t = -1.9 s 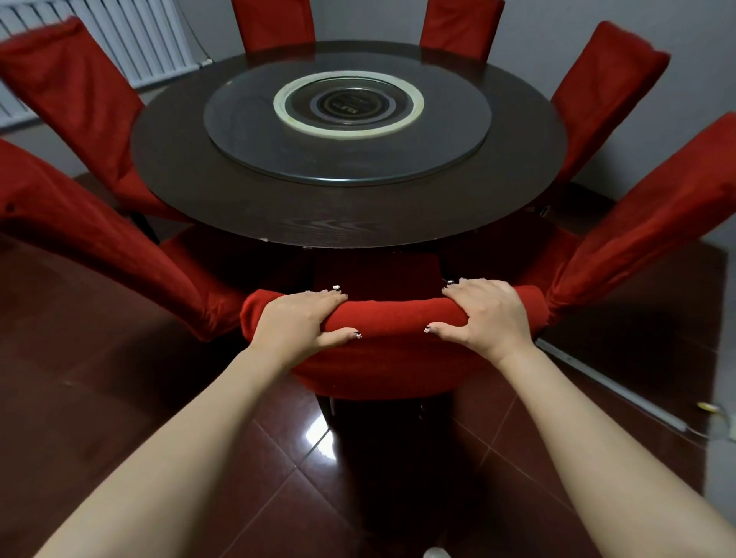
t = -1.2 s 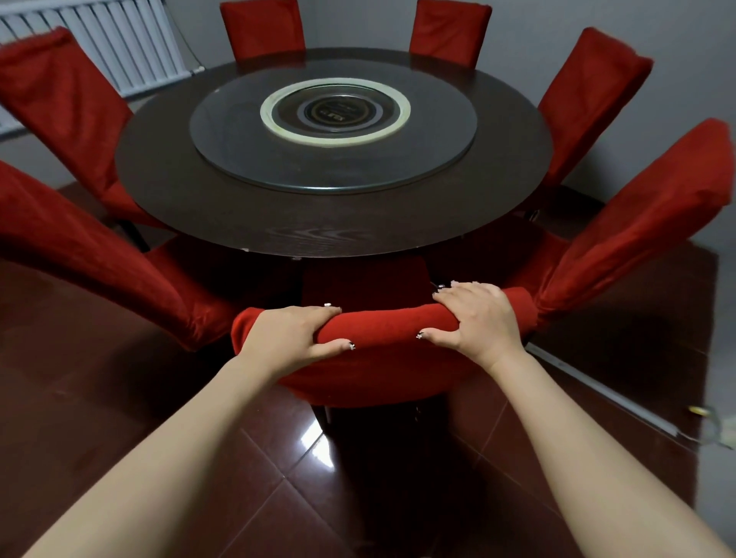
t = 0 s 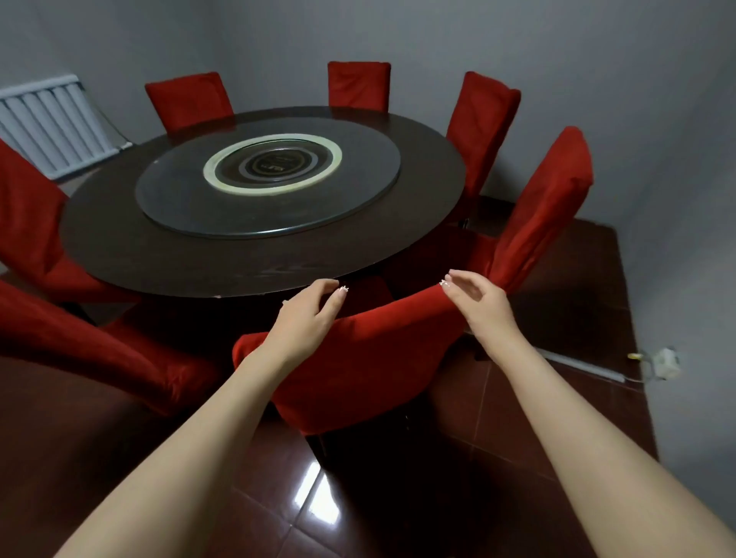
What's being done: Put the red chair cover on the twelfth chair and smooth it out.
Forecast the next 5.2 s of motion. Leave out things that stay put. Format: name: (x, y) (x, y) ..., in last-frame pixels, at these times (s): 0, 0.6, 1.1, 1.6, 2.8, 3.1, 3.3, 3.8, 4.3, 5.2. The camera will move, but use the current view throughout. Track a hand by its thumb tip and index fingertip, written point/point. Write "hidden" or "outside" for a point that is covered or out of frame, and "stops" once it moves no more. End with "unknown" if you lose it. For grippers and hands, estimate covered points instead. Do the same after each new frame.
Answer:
left hand: (342, 289)/(341, 281) (510, 291)/(505, 286) (714, 295)/(701, 290) outside (700, 154)/(695, 154) (692, 146)/(685, 147) (674, 142)/(669, 142) (615, 117)/(607, 117) (592, 130)/(580, 130) (591, 154)/(559, 171)
right hand: (439, 286)/(442, 273) (569, 303)/(572, 292) outside outside (733, 152)/(727, 151) (713, 140)/(707, 139) (689, 137)/(681, 136) (617, 113)/(606, 114) (583, 131)/(574, 127) (576, 147)/(554, 155)

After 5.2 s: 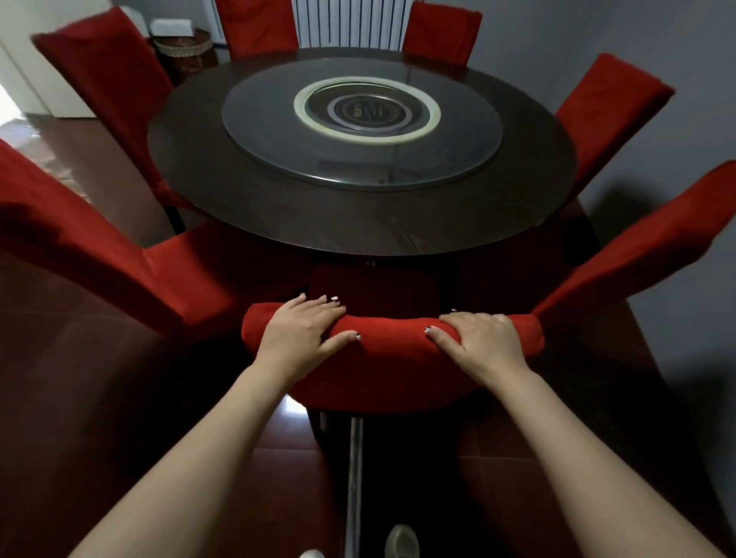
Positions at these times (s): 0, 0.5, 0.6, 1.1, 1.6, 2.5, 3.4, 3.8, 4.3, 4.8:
dining chair with red cover: (391, 359) (391, 375) (391, 376) (417, 385) (415, 381) (377, 363) (376, 351) (375, 334) (378, 324) (380, 314)
left hand: (359, 334)/(342, 310) (348, 348)/(330, 318) (352, 352)/(328, 327) (401, 392)/(357, 368) (389, 398)/(367, 349) (325, 354)/(318, 312) (335, 344)/(330, 308) (335, 320)/(325, 295) (340, 310)/(332, 281) (345, 300)/(336, 274)
right hand: (427, 325)/(439, 313) (424, 355)/(440, 347) (427, 354)/(445, 351) (473, 358)/(488, 352) (471, 375)/(478, 339) (422, 352)/(444, 338) (419, 336)/(438, 308) (415, 313)/(433, 293) (419, 303)/(437, 283) (422, 292)/(438, 277)

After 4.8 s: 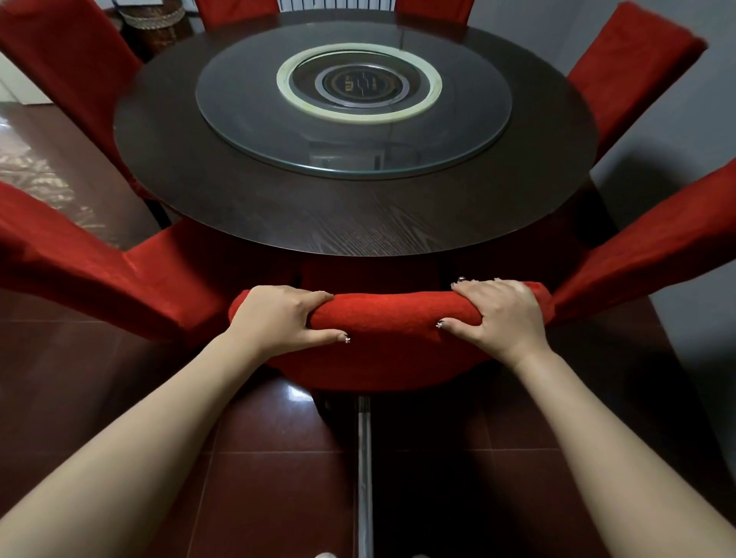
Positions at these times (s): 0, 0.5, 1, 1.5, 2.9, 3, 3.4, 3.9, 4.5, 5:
dining chair with red cover: (389, 337) (386, 336) (402, 346) stops
left hand: (347, 334)/(334, 296) (349, 328)/(335, 294) (349, 302)/(351, 280) (438, 329)/(442, 299) outside outside outside outside outside outside
right hand: (439, 317)/(455, 291) (436, 321)/(453, 279) (456, 309)/(476, 267) (549, 355)/(560, 314) outside outside outside outside outside outside

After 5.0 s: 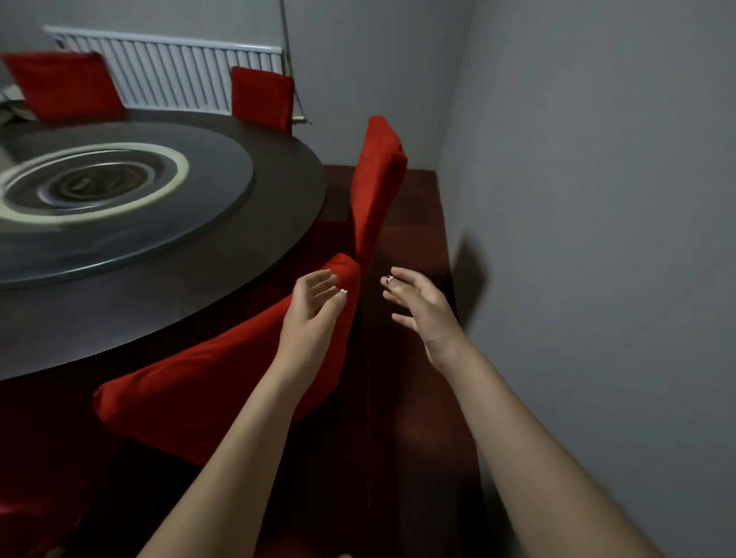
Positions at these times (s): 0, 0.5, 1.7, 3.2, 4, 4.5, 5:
dining chair with red cover: (230, 374) (230, 374) (271, 353) (314, 361) (309, 358) (297, 347) (293, 328)
left hand: (341, 289)/(334, 267) (247, 259)/(236, 242) (237, 332)/(208, 332) (308, 363)/(264, 349) (283, 363)/(246, 354) (267, 348)/(231, 340) (266, 320)/(226, 322)
right hand: (385, 279)/(386, 267) (294, 229)/(289, 222) (271, 328)/(266, 298) (339, 327)/(327, 291) (331, 320)/(324, 288) (317, 309)/(314, 279) (309, 292)/(306, 264)

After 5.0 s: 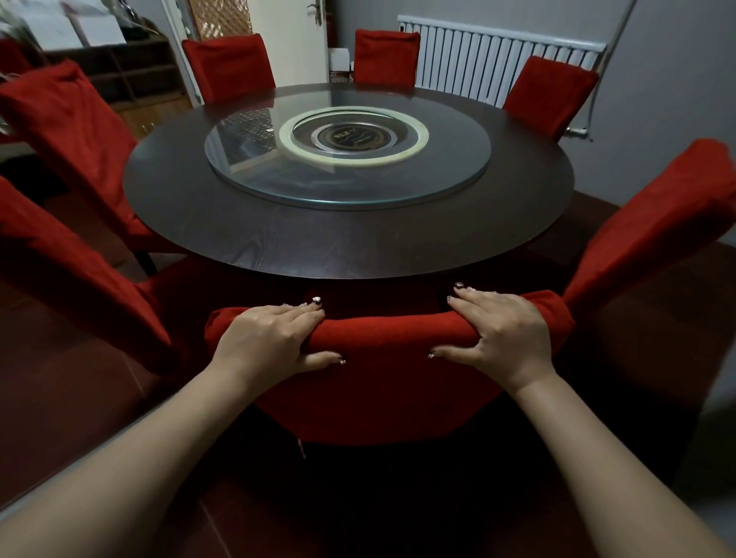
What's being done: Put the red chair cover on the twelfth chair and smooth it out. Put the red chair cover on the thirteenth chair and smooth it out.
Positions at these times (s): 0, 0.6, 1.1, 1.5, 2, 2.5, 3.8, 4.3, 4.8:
dining chair with red cover: (388, 370) (395, 353) (384, 358) (381, 359) (381, 359) (421, 350) stops
left hand: (347, 345)/(318, 315) (354, 326)/(331, 297) (342, 338)/(322, 307) (331, 343)/(312, 314) (339, 339)/(323, 300) (324, 323)/(319, 284) outside outside outside
right hand: (430, 342)/(456, 301) (440, 318)/(460, 284) (430, 326)/(447, 294) (418, 331)/(438, 299) (421, 336)/(437, 288) (435, 296)/(449, 256) outside outside outside

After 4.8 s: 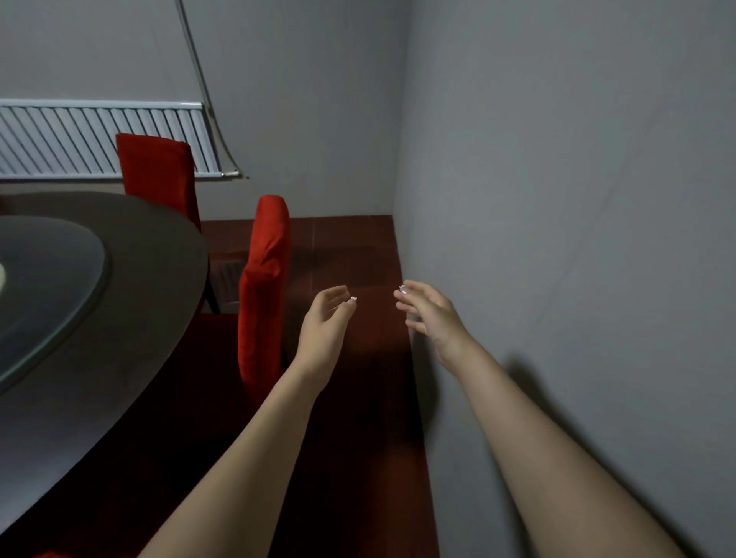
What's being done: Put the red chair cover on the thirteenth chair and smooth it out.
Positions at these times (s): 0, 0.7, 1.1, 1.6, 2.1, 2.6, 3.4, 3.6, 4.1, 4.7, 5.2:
dining chair with red cover: (263, 299) (263, 299) (263, 299) (263, 299) (263, 299) (263, 299) (263, 299) (263, 299) (264, 283) (277, 287) (283, 274)
left hand: (353, 298)/(349, 285) (349, 213)/(346, 205) (351, 176)/(347, 170) (343, 170)/(340, 166) (302, 153)/(300, 149) (250, 168)/(243, 166) (254, 223)/(234, 222) (265, 238)/(243, 237) (286, 225)/(262, 251) (295, 229)/(273, 256) (303, 219)/(285, 244)
right hand: (400, 287)/(399, 281) (388, 211)/(389, 210) (381, 179)/(383, 176) (369, 168)/(369, 167) (323, 152)/(323, 151) (259, 162)/(256, 162) (261, 211)/(245, 214) (267, 210)/(245, 213) (281, 220)/(257, 230) (298, 230)/(283, 228) (298, 219)/(282, 215)

